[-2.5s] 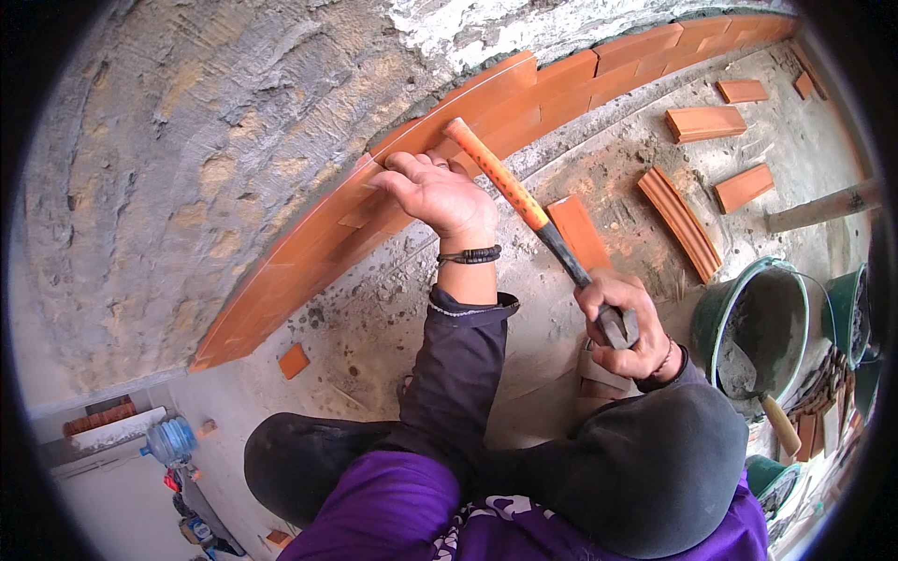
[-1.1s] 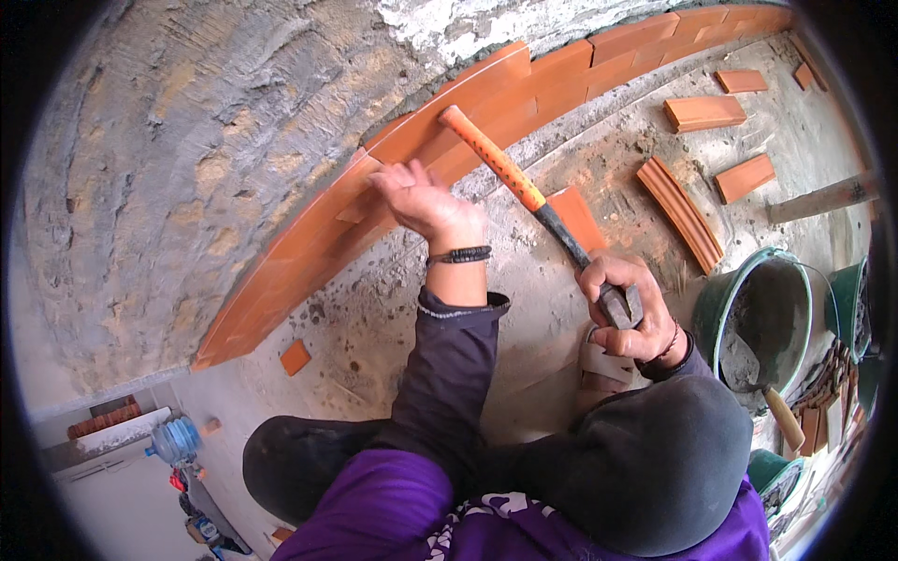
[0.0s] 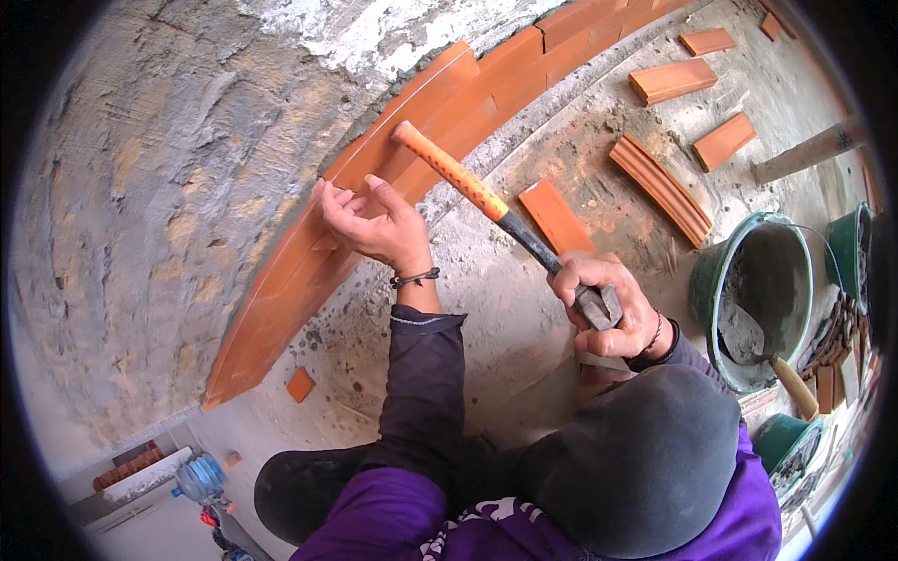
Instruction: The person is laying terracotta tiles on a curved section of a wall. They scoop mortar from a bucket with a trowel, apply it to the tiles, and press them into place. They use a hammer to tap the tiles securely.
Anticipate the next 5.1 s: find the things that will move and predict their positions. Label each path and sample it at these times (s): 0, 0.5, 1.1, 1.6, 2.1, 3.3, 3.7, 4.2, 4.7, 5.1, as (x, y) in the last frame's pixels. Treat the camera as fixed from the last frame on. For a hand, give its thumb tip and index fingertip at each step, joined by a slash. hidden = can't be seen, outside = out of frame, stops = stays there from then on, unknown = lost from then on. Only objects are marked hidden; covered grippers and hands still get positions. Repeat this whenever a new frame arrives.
hammer with orange and black handle: (505, 220) (516, 208) (504, 206) (504, 208) (528, 197) (533, 198) (528, 207) (485, 285) (468, 302) (468, 302)
left hand: (374, 178)/(326, 184) (408, 166)/(342, 183) (428, 151)/(365, 169) (388, 159)/(347, 176) (390, 159)/(348, 178) (378, 161)/(342, 183) (374, 162)/(345, 181) (615, 125)/(605, 102) (806, 262)/(782, 193) (661, 54)/(677, 42)
right hand: (586, 347)/(582, 307) (593, 341)/(588, 301) (595, 338)/(593, 298) (594, 339)/(593, 298) (603, 330)/(600, 292) (595, 327)/(591, 289) (584, 330)/(586, 292) (544, 343)/(539, 314) (639, 342)/(635, 336) (740, 344)/(734, 339)

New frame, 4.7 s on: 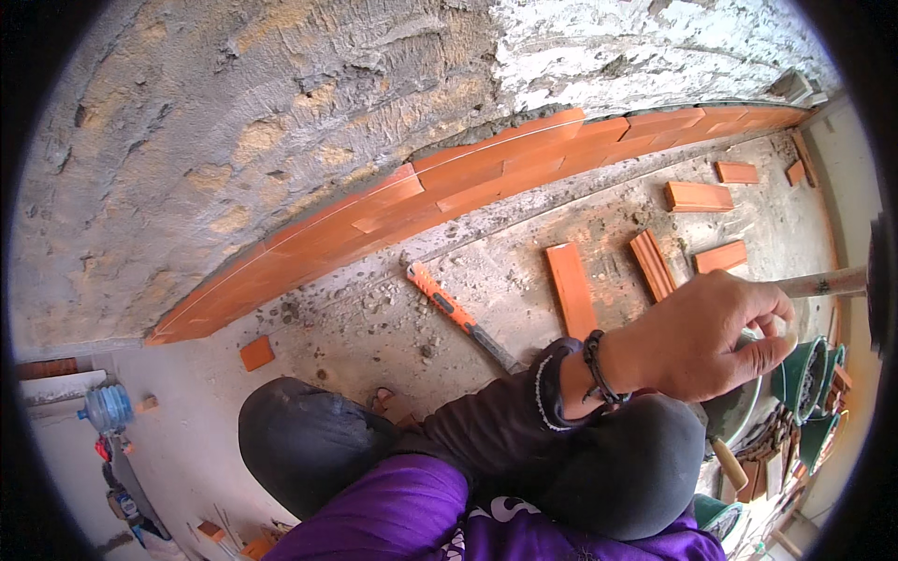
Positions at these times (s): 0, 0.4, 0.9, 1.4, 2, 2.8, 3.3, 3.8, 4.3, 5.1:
steel trowel with wooden handle: (723, 456) (723, 456) (730, 421) (690, 448) (697, 467) (577, 213) (378, 224) (446, 194) (512, 171) (585, 157)
left hand: (784, 352)/(776, 314) (752, 223)/(750, 204) (722, 275)/(712, 275) (694, 337)/(683, 349) (699, 334)/(687, 350) unknown
right hand: (609, 400)/(604, 395) (706, 412)/(701, 408) (723, 451)/(727, 452) (636, 489)/(649, 486) (649, 511)/(637, 517) (708, 242)/(713, 241) (553, 180)/(574, 188) (596, 167)/(618, 178) (638, 162)/(660, 182) (679, 160)/(693, 176)

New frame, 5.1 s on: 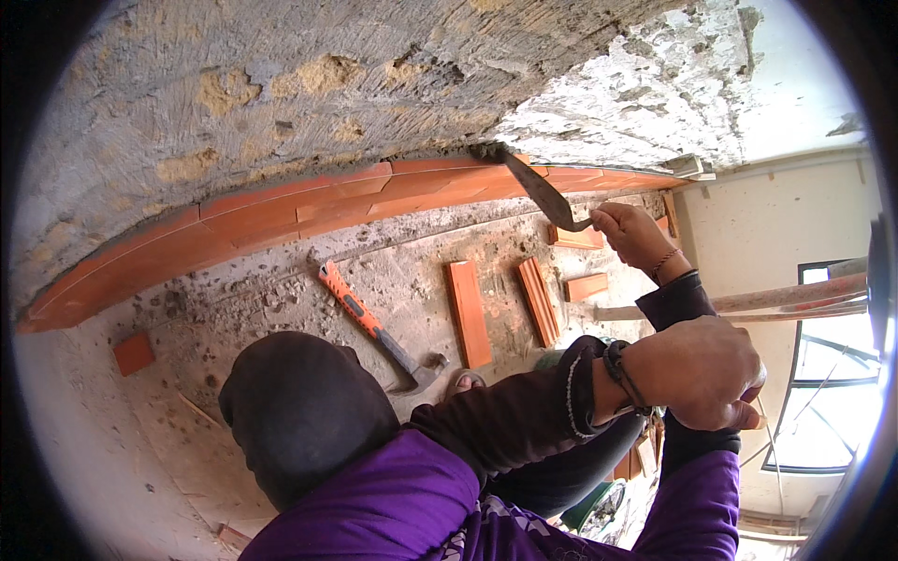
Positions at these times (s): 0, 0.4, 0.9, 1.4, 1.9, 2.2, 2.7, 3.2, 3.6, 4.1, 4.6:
steel trowel with wooden handle: (549, 201) (557, 204) (615, 246) (591, 432) (540, 244) (508, 205) (525, 204) (592, 220) (638, 417) (653, 389) (685, 368)
green mortar bucket with wire handle: (553, 360) (553, 360) (553, 360) (553, 360) (553, 360) (553, 360) (553, 360) (553, 360) (553, 360) (553, 360) (645, 372)
left hand: (745, 422)/(727, 397) (740, 424)/(723, 396) (717, 446)/(708, 421) (665, 219)/(652, 229) (165, 157)/(258, 100) (160, 161)/(261, 84) (208, 138)/(312, 86) (327, 93)/(432, 80) (589, 126)/(604, 148) (651, 315)/(639, 316) (542, 416)/(533, 413)
right hand: (594, 213)/(598, 224) (601, 217)/(604, 219) (651, 287)/(651, 286) (602, 455)/(590, 468) (585, 269)/(596, 273) (559, 225)/(572, 232) (567, 224)/(579, 233) (623, 259)/(627, 267) (642, 442)/(628, 456) (635, 420)/(644, 415) (666, 390)/(663, 386)

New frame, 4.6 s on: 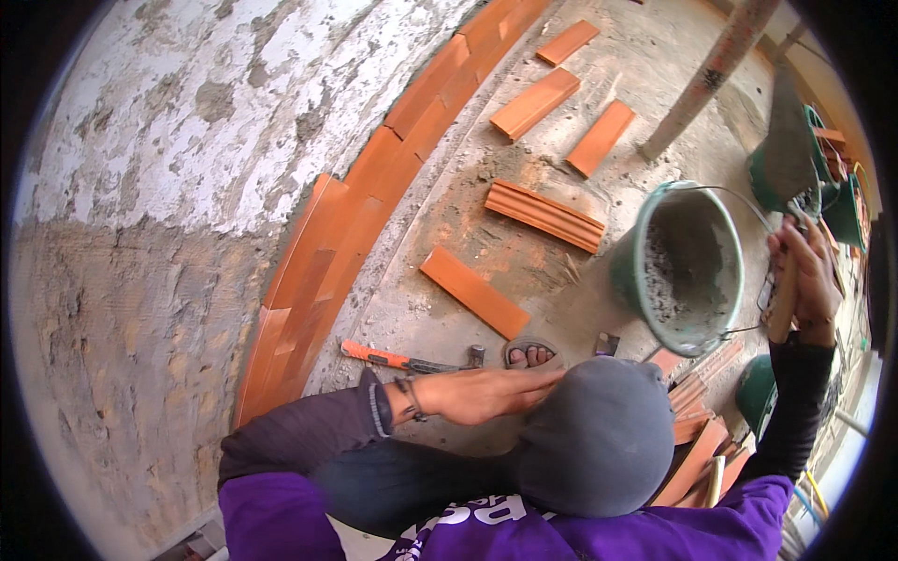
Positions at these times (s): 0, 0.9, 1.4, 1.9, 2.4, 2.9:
steel trowel with wooden handle: (793, 168) (601, 195) (490, 221) (447, 223) (535, 248) (514, 245)
green mortar bucket with wire handle: (679, 269) (737, 186) stops
left hand: (537, 405)/(558, 385) (299, 424)/(330, 422) (316, 450)/(347, 451) (348, 467)/(383, 468) (316, 432)/(366, 441) (305, 503)/(325, 476)
right hand: (785, 225)/(781, 216) (826, 183)/(824, 175) (530, 276)/(528, 268) (489, 271)/(486, 259) (552, 264)/(540, 253) (573, 307)/(558, 285)

